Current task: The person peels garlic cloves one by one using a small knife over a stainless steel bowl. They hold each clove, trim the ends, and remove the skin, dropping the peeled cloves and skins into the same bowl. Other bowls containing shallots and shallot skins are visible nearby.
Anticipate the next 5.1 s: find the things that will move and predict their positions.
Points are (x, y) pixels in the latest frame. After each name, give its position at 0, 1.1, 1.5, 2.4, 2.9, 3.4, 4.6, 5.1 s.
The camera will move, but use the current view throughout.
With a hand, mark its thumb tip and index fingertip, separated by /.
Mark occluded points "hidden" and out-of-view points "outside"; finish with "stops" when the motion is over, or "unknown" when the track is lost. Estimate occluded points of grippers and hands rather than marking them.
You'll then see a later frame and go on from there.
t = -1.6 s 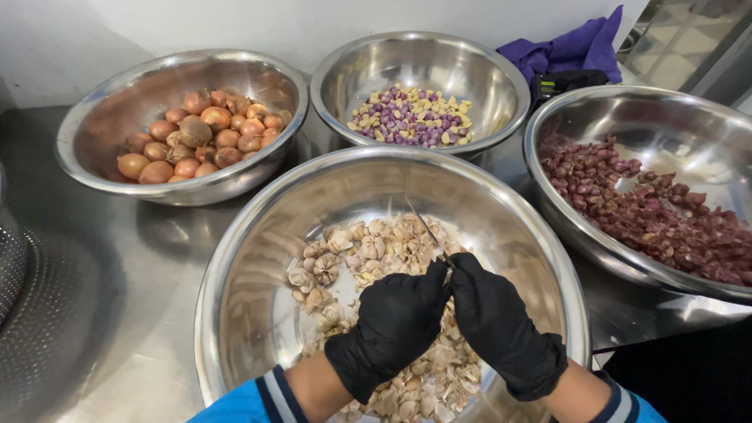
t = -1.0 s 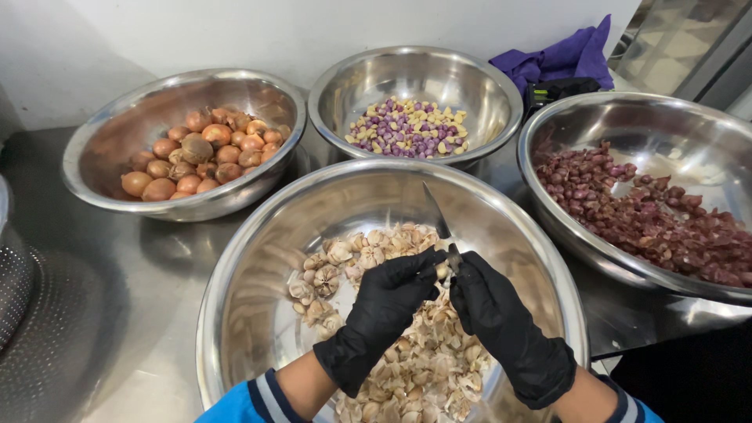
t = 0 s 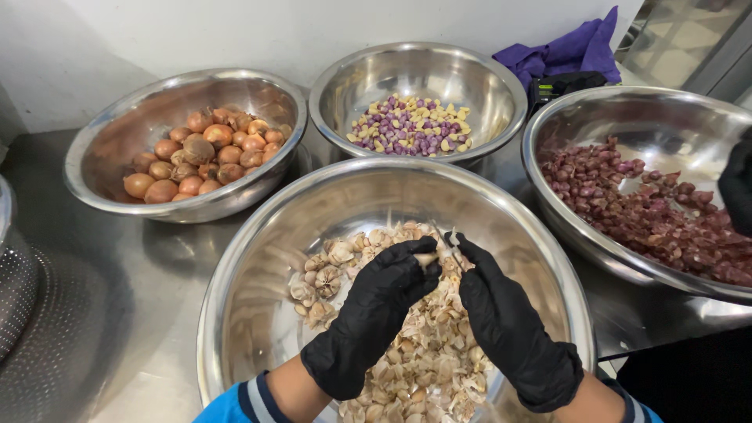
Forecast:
small paring knife: (454, 251) (437, 254) (441, 249) (441, 248) (456, 249) (452, 242) (433, 254) (449, 251)
garlic clove: (425, 258) (432, 264) (440, 272) (444, 273) (445, 273) (443, 270) (426, 258) (412, 247)
left hand: (409, 267)/(423, 248) (432, 281)/(410, 230) (437, 285)/(433, 244) (443, 301)/(452, 281) (434, 281)/(432, 261) (433, 275)/(438, 255) (420, 272)/(425, 247) (404, 253)/(416, 230)
right hand: (468, 293)/(468, 254) (454, 291)/(443, 265) (458, 281)/(440, 271) (454, 280)/(438, 271) (468, 262)/(442, 273) (467, 262)/(448, 279) (451, 292)/(439, 255) (459, 278)/(453, 237)

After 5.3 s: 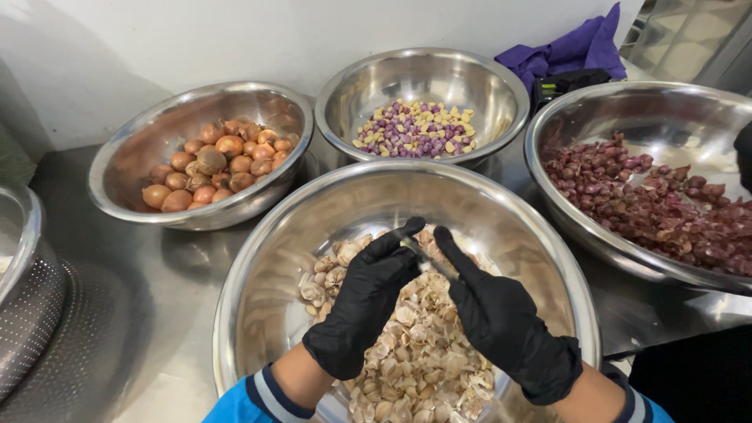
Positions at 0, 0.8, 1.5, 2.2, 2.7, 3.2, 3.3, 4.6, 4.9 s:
small paring knife: (437, 266) (451, 238) (497, 198) (457, 223) (445, 263) (430, 277) (431, 276) (451, 262) (466, 237)
garlic clove: hidden hidden hidden hidden (418, 259) (421, 286) (420, 287) (437, 282) (426, 264)
left hand: (408, 257)/(414, 226) (408, 260)/(419, 235) (388, 144)/(379, 107) (380, 248)/(384, 246) (410, 260)/(415, 246) (420, 275)/(427, 270) (425, 286)/(429, 275) (431, 271)/(443, 266) (418, 268)/(434, 246)
right hand: (453, 286)/(446, 238) (462, 274)/(451, 246) (501, 233)/(493, 195) (467, 250)/(461, 215) (455, 284)/(449, 243) (443, 297)/(440, 245) (447, 296)/(439, 249) (464, 280)/(464, 258) (474, 266)/(471, 234)

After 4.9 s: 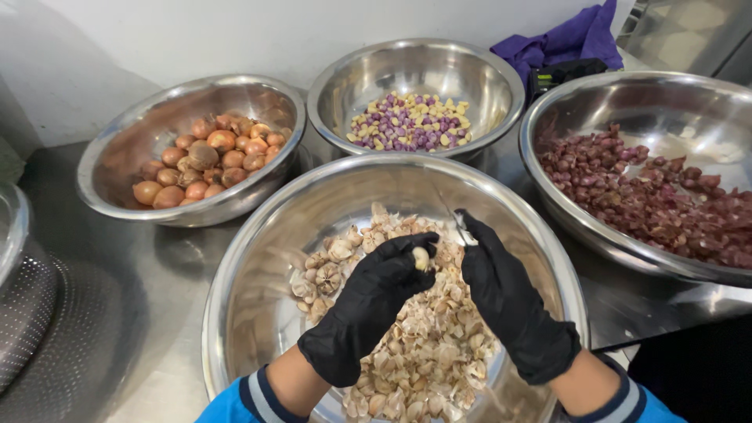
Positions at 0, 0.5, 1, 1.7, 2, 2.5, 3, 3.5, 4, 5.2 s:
small paring knife: (461, 230) (421, 264) (419, 247) (425, 265) (423, 258) (416, 261) (421, 257) (443, 234) (420, 249) (445, 238)
garlic clove: (421, 258) (414, 253) (416, 255) (414, 254) (417, 256) (414, 249) (414, 253) (414, 243) (414, 254) (412, 241)
left hand: (413, 262)/(428, 240) (412, 262)/(420, 231) (418, 263)/(421, 237) (407, 272)/(414, 235) (408, 273)/(417, 236) (409, 265)/(410, 227) (415, 273)/(410, 246) (412, 253)/(417, 230) (414, 267)/(411, 246) (407, 251)/(414, 230)
right hand: (468, 259)/(466, 227) (440, 290)/(431, 249) (445, 282)/(434, 244) (442, 287)/(433, 239) (442, 288)/(435, 248) (433, 284)/(427, 236) (440, 286)/(427, 245) (454, 259)/(437, 238) (440, 281)/(428, 246) (454, 272)/(447, 228)

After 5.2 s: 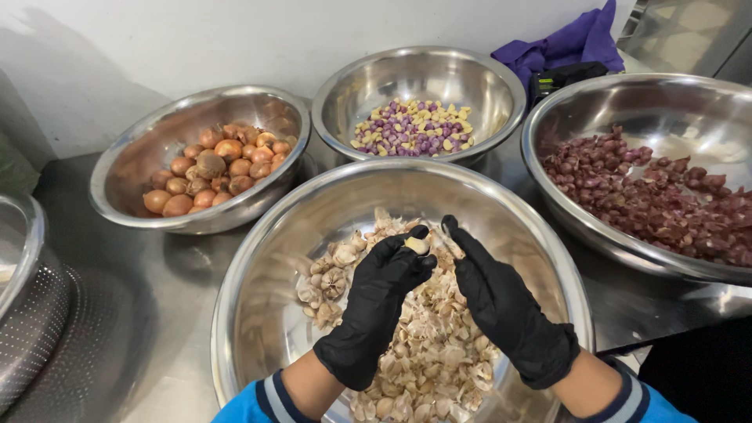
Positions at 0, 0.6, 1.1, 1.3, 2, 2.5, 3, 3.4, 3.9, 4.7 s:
small paring knife: (449, 242) (427, 254) (466, 220) (450, 247) (448, 259) (445, 257) (455, 238) (438, 256) (453, 229) (423, 248)
garlic clove: (416, 246) (419, 256) (418, 247) (419, 249) (438, 262) (433, 258) (425, 253) (424, 260) (417, 248) (421, 258)
left hand: (411, 255)/(418, 234) (423, 267)/(422, 244) (415, 256)/(418, 235) (419, 259)/(421, 233) (431, 275)/(434, 256) (436, 275)/(440, 243) (423, 268)/(422, 240) (425, 275)/(420, 251) (415, 258)/(419, 228) (420, 271)/(414, 249)
right hand: (458, 275)/(451, 232) (447, 285)/(435, 245) (471, 250)/(466, 224) (463, 275)/(456, 237) (455, 279)/(453, 255) (460, 279)/(458, 256) (463, 273)/(457, 239) (446, 282)/(439, 249) (465, 268)/(458, 232) (444, 284)/(433, 251)

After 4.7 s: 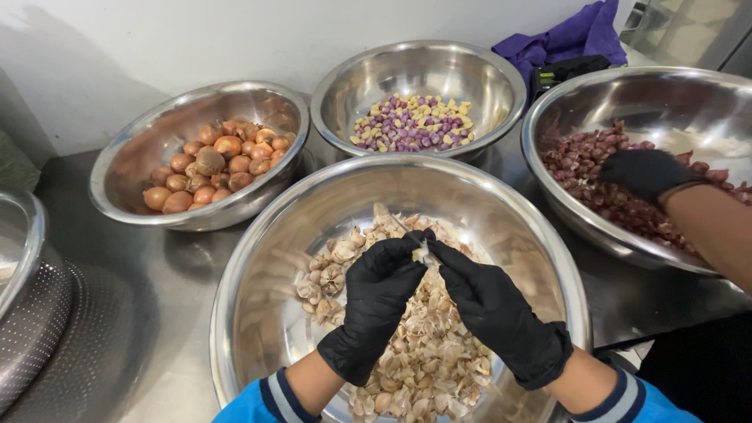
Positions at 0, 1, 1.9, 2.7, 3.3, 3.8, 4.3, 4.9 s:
small paring knife: (423, 244) (464, 233) (420, 247) (418, 242) (471, 222) (487, 226) (469, 241) (447, 226)
garlic clove: (421, 254) (416, 243) (420, 258) (424, 253) (382, 221) hidden hidden hidden
left hand: (420, 267)/(413, 245) (412, 256)/(413, 227) (408, 260)/(410, 242) (414, 263)/(412, 245) (376, 233)/(375, 206) (361, 192)/(356, 193) (391, 232)/(377, 207) (440, 274)/(432, 227)
right hand: (444, 280)/(433, 247) (475, 245)/(455, 245) (451, 282)/(438, 246) (449, 281)/(436, 245) (485, 235)/(482, 223) (483, 258)/(481, 228) (466, 277)/(463, 239) (427, 248)/(421, 242)

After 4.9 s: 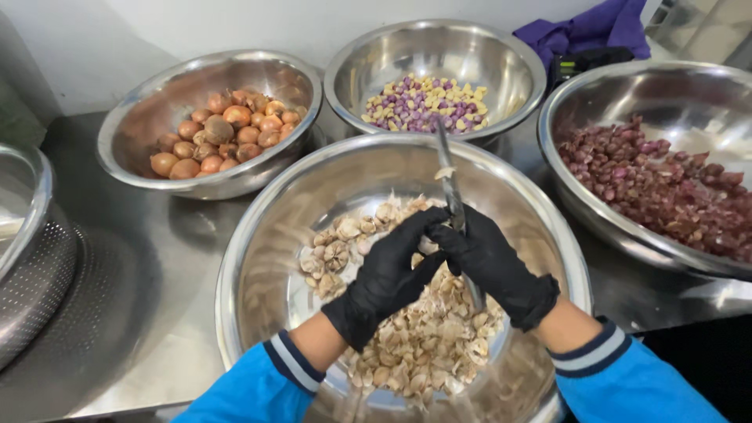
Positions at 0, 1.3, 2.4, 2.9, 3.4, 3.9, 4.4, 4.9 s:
small paring knife: (455, 211) (454, 218) (454, 225) (464, 224) (443, 222) (450, 227) (422, 230) (418, 236)
garlic clove: (428, 246) (427, 237) (431, 240) (435, 246) (430, 233) (420, 234) (411, 235) (414, 246)
left hand: (444, 258)/(440, 211) (422, 231)/(429, 221) (425, 237)/(434, 231) (431, 247)/(440, 239) (421, 237)/(425, 229) (422, 247)/(426, 238) (416, 241)/(421, 224) (425, 243)/(426, 233)
right hand: (433, 232)/(426, 226) (445, 237)/(436, 226) (440, 249)/(433, 236) (441, 258)/(441, 250) (433, 253)/(434, 235) (446, 245)/(446, 211) (433, 247)/(429, 208) (435, 253)/(431, 218)

